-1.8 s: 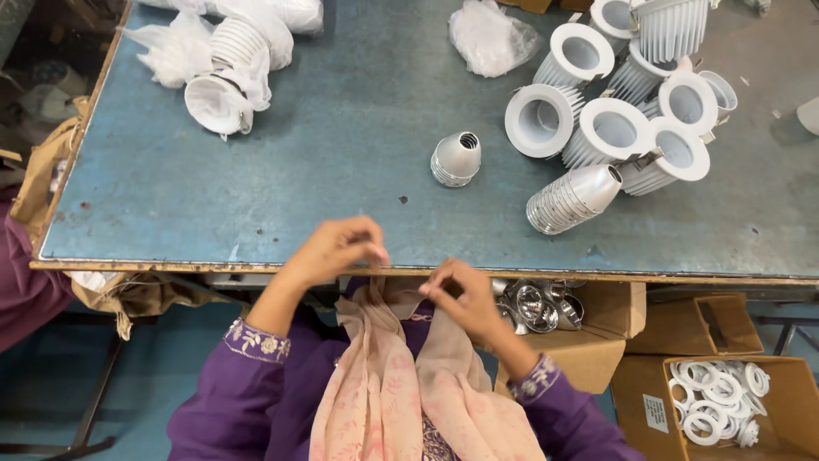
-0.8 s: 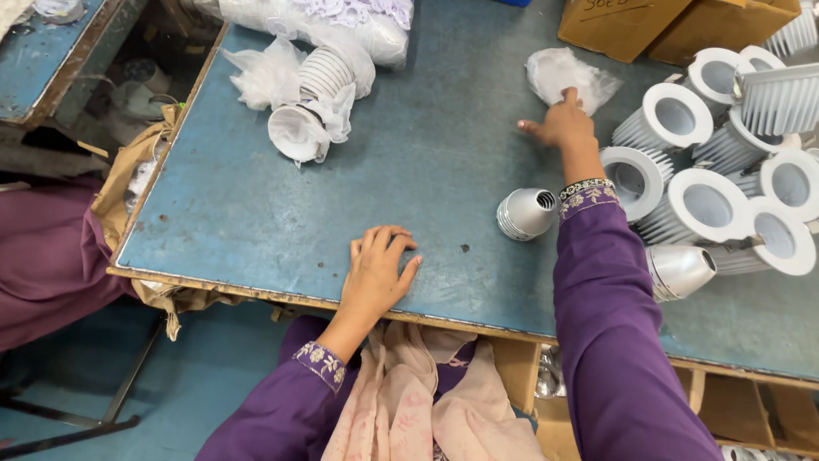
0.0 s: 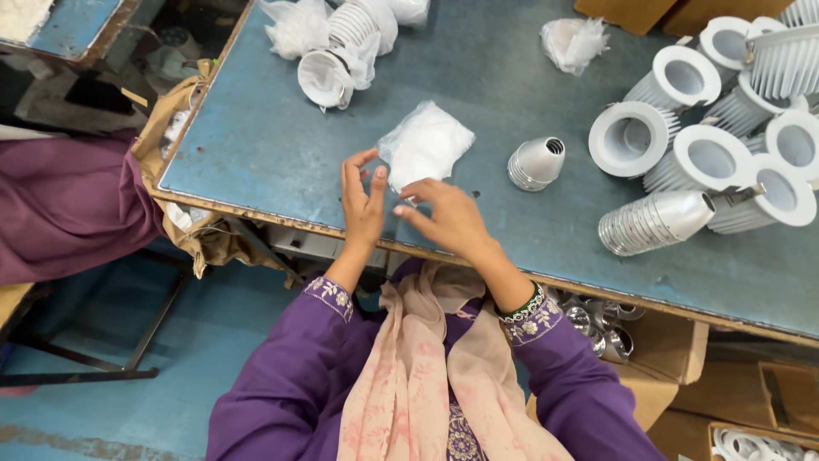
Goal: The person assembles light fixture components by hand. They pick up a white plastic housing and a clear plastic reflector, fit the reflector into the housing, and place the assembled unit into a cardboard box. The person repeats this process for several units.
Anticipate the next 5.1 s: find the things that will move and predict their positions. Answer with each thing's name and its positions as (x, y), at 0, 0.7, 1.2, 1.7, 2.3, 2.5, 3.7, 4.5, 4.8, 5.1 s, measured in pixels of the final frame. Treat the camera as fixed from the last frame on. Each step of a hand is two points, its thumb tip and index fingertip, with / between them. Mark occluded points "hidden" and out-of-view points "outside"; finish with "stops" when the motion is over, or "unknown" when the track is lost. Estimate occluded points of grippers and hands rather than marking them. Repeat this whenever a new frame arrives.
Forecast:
translucent outer plastic bag: (425, 145) (437, 142) (419, 154) (409, 150) (407, 176) (423, 153) (465, 166) (472, 153) stops
left hand: (382, 170)/(374, 154) (455, 190)/(447, 151) (359, 150)/(372, 140) (359, 149)/(370, 140) (364, 149)/(374, 142) (341, 148)/(353, 138) (412, 144)/(416, 120) (437, 146)/(433, 124) (483, 190)/(463, 136) (451, 151)/(445, 126)
right hand: (399, 214)/(404, 196) (469, 197)/(462, 197) (463, 197)/(457, 197) (436, 148)/(461, 115) (432, 173)/(437, 155) (463, 150)/(470, 136) (482, 156)/(490, 146) (489, 150)/(484, 137) (496, 149)/(483, 134) (486, 151)/(477, 138)

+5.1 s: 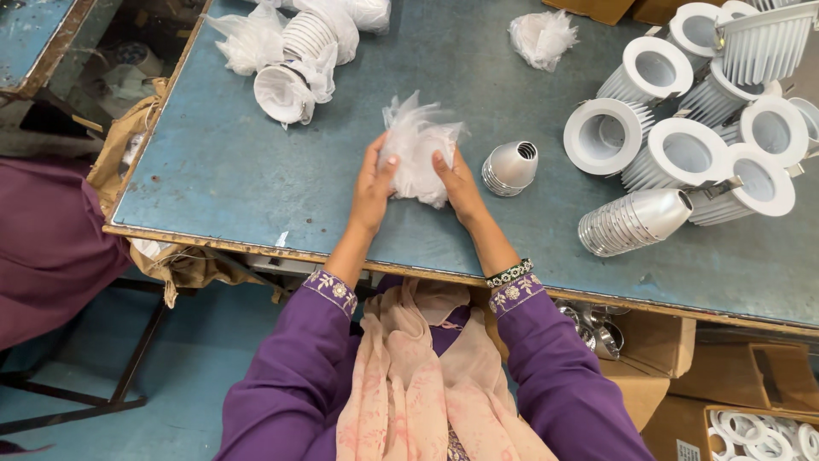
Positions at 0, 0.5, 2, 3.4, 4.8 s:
translucent outer plastic bag: (418, 151) (420, 156) (406, 189) (502, 71) (502, 71)
thin inner plastic wrap: hidden hidden (333, 192) (289, 250) (417, 207)
left hand: (399, 157)/(392, 132) (395, 159)/(400, 135) (327, 219)/(324, 200) (241, 278)/(253, 252) (412, 177)/(396, 175)
right hand: (437, 152)/(430, 138) (436, 156)/(435, 141) (415, 173)/(416, 149) (418, 189)/(425, 168) (468, 193)/(417, 179)

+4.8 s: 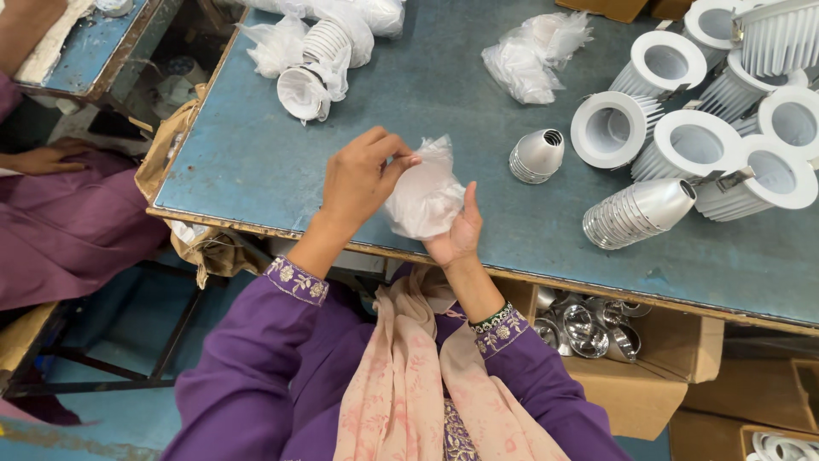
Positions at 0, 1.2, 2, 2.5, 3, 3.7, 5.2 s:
thin inner plastic wrap: (424, 192) (435, 171) (383, 90) (352, 118) (320, 172) (288, 191) (170, 229)
stack of clear round lenses: hidden hidden (440, 192) (437, 194) (427, 199) (426, 200) (465, 199)
left hand: (417, 159)/(402, 157) (446, 112)/(434, 111) (327, 68)/(333, 71) (310, 121)/(305, 98) (295, 197)/(293, 194) (278, 194)/(282, 167) (179, 225)/(158, 229)
right hand: (476, 183)/(428, 169) (484, 183)/(455, 167) (452, 189)/(448, 168) (444, 194)/(444, 169) (432, 195)/(431, 171) (429, 198)/(430, 173) (458, 191)/(464, 178)

